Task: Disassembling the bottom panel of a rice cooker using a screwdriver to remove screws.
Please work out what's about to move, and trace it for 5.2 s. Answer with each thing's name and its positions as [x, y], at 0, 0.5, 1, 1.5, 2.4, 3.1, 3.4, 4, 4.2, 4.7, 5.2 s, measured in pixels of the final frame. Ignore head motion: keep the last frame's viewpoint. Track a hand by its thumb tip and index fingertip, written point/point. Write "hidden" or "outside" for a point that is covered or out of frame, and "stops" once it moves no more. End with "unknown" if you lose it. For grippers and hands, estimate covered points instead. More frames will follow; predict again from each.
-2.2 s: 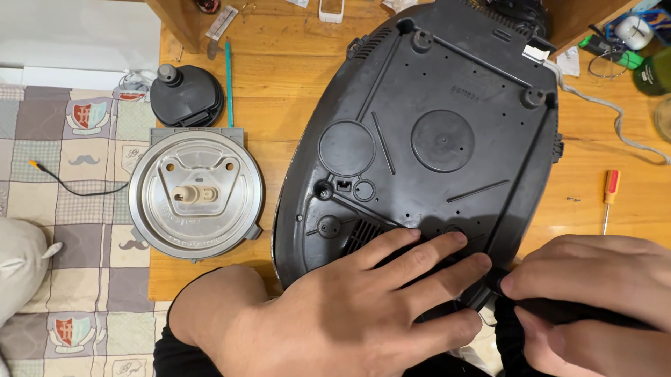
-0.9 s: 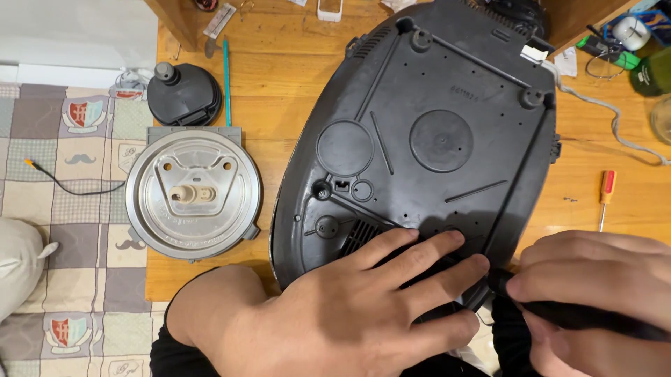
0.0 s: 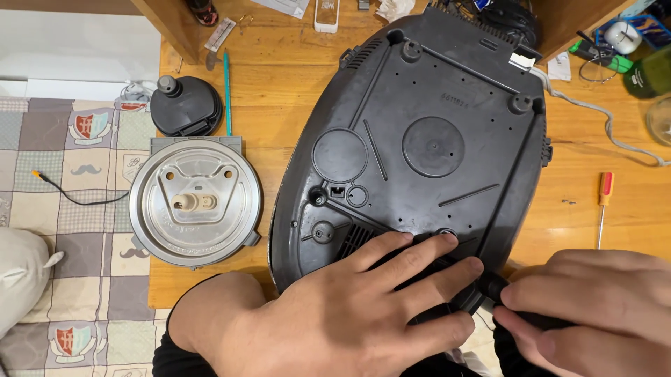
right hand: [500, 317]/[545, 336] [496, 313]/[524, 328] [501, 313]/[531, 322] [502, 313]/[528, 330] [491, 323]/[540, 336] [503, 316]/[543, 326] [486, 321]/[520, 332] [500, 318]/[518, 333] [497, 309]/[540, 328] [502, 314]/[549, 338] [495, 315]/[553, 347]

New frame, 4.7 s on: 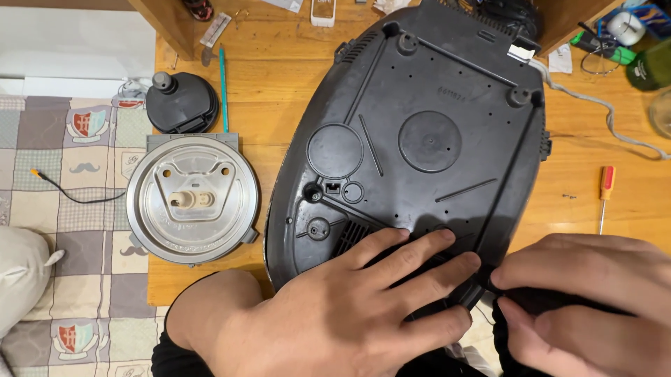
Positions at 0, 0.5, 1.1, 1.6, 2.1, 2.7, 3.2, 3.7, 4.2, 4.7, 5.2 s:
black screwdriver handle: [540, 301] [536, 299] [549, 304] [555, 309] [552, 309] [550, 310] [555, 311] [555, 310] [555, 312] [560, 310] [582, 320]
left hand: [419, 339]/[457, 309] [424, 337]/[454, 309] [423, 338]/[453, 307] [426, 336]/[455, 309] [424, 337]/[454, 309] [425, 339]/[455, 311] [429, 334]/[453, 307] [428, 332]/[451, 309] [434, 333]/[454, 309] [434, 330]/[457, 310] [431, 337]/[454, 312]
right hand: [498, 310]/[545, 333] [491, 310]/[549, 342] [484, 307]/[536, 334] [482, 308]/[541, 337] [488, 302]/[549, 342] [497, 320]/[579, 349] [493, 324]/[556, 341] [487, 311]/[556, 332] [497, 305]/[591, 328] [502, 304]/[532, 297] [531, 328]/[544, 301]

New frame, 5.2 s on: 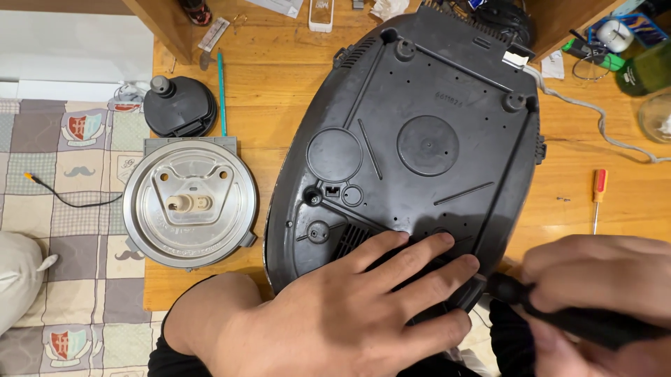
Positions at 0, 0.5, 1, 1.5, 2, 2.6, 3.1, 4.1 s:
black screwdriver handle: [577, 319] [496, 263] [381, 182] [350, 195] [356, 197] stops
left hand: [430, 336]/[453, 312] [399, 341]/[452, 299] [256, 224]/[276, 187] [284, 251]/[296, 186] [284, 251]/[302, 199] [288, 251]/[305, 195] [285, 254]/[306, 202] [284, 253]/[302, 201]

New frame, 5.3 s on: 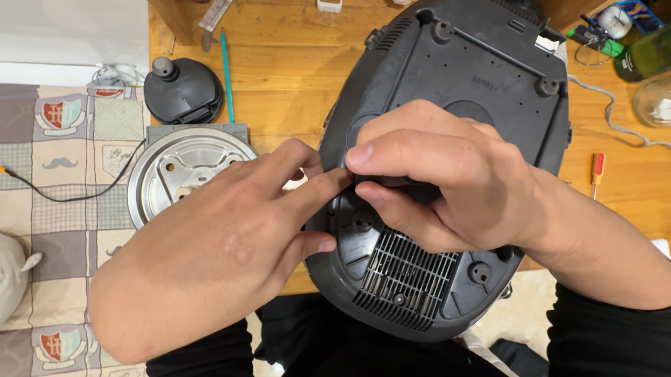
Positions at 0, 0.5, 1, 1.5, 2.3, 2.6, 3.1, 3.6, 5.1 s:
black screwdriver handle: [409, 186] [407, 204] [394, 184] [406, 176] [408, 181] [383, 191] [372, 187] [390, 186] [392, 186]
left hand: [318, 242]/[349, 181] [325, 240]/[343, 189] [325, 240]/[335, 195] [328, 240]/[328, 202] [343, 248]/[369, 108] [363, 223]/[411, 103] [369, 203]/[393, 97] [368, 206]/[406, 107] [367, 199]/[413, 124]
right hand: [366, 182]/[363, 157] [367, 191]/[365, 180] [358, 191]/[366, 155] [361, 213]/[393, 135] [368, 201]/[387, 131] [384, 189]/[385, 176] [372, 175]/[369, 164] [369, 182]/[374, 156] [358, 186]/[388, 162]

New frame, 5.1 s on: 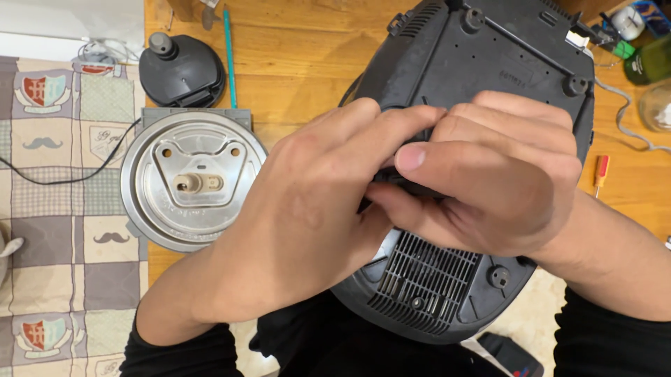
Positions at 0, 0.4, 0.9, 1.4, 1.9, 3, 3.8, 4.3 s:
black screwdriver handle: [409, 183] [440, 199] [438, 191] [440, 193] [447, 190] [463, 190] [459, 184] [462, 181]
left hand: [382, 197]/[441, 116] [385, 209]/[438, 119] [396, 198]/[442, 117] [398, 194]/[449, 118] [386, 203]/[448, 132] [385, 194]/[437, 144] [386, 200]/[421, 154] [401, 200]/[419, 160]
right hand: [371, 181]/[406, 157] [378, 197]/[415, 172] [393, 172]/[436, 185] [399, 186]/[429, 176] [404, 187]/[435, 173] [398, 172]/[438, 177] [399, 188]/[426, 155] [408, 185]/[431, 145]

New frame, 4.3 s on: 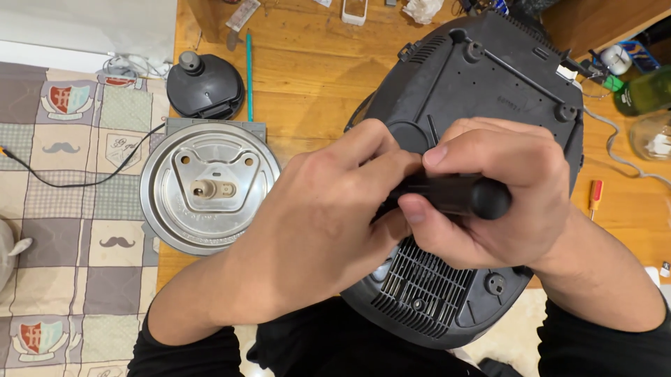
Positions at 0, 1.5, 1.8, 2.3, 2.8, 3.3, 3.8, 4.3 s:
black rice cooker: [461, 178] [461, 182] [457, 180] [442, 171] [442, 183] stops
black screwdriver handle: [461, 196] outside [588, 222] [584, 207] [415, 375] [406, 368] [436, 334] [436, 334]
metal screwdriver shaft: hidden outside [665, 199] [656, 166] [394, 370] [367, 368] outside [375, 333]
left hand: [407, 212]/[424, 176] [387, 328]/[327, 235] [389, 333]/[331, 254] [386, 321]/[325, 259] outside/[427, 368] outside/[398, 370] [311, 360]/[317, 345] [376, 329]/[385, 325]
right hand: [412, 199]/[434, 163] [653, 185]/outside [558, 218]/[609, 226] [557, 212]/[610, 211] outside/[388, 367] [381, 364]/[375, 359] [439, 350]/[449, 325] [427, 345]/[447, 329]

